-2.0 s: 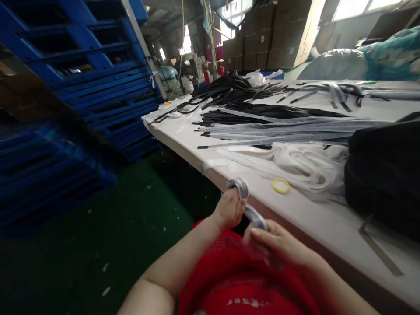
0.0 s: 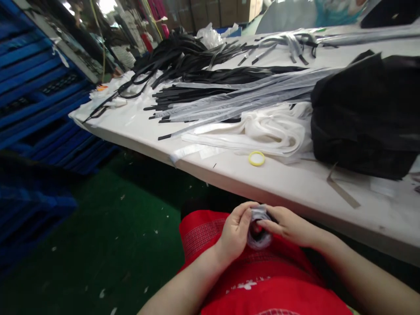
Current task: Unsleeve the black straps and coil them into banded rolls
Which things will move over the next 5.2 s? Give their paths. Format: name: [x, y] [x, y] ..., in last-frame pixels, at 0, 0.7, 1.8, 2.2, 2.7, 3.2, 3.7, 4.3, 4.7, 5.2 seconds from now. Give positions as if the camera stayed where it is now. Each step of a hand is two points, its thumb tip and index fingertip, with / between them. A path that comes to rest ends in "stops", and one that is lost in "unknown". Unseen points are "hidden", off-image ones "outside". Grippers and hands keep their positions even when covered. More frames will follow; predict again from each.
black strap in translucent grey sleeve: [259, 228] [263, 247] [265, 252] [269, 258] [273, 263] [269, 261] [266, 259] [265, 251] [269, 222] hidden
small white paper band: hidden [318, 171] [285, 247] [285, 236] [278, 241] [265, 233] [262, 242] [262, 234] [267, 217] hidden
left hand: [251, 212]/[257, 209] [257, 217]/[267, 227] [260, 226]/[267, 229] [266, 238]/[272, 235] [275, 252]/[277, 253] [262, 240]/[260, 242] [269, 253]/[265, 245] [269, 243]/[268, 237] [277, 215]/[270, 211] unknown
right hand: [257, 226]/[255, 224] [329, 181]/[324, 185] [274, 247]/[283, 251] [272, 241]/[279, 245] [265, 227]/[269, 238] [268, 232]/[268, 240] [266, 235]/[265, 240] [276, 239]/[264, 239] [348, 212]/[335, 197] outside

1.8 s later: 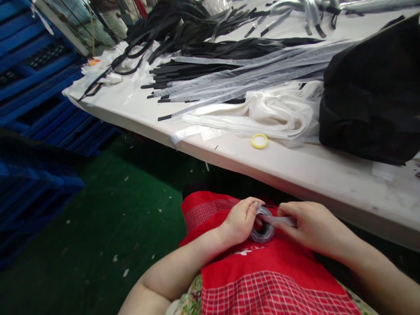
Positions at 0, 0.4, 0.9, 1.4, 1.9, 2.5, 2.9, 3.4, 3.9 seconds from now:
black strap in translucent grey sleeve: [262, 226] [265, 230] [269, 234] [265, 232] [262, 231] [262, 225] [267, 199] hidden hidden
small white paper band: [281, 221] [282, 212] [275, 216] [263, 209] [260, 217] [260, 210] [266, 195] hidden hidden
left hand: [258, 204]/[265, 207] [264, 213]/[269, 211] [271, 224]/[273, 225] [260, 215]/[258, 216] [265, 226]/[262, 220] [266, 218]/[265, 213] [276, 193]/[269, 191] unknown
right hand: [271, 221]/[279, 225] [269, 215]/[275, 219] [264, 204]/[266, 214] [267, 207]/[265, 215] [264, 211]/[263, 215] [273, 214]/[262, 215] [347, 190]/[336, 176] outside outside/[394, 182]

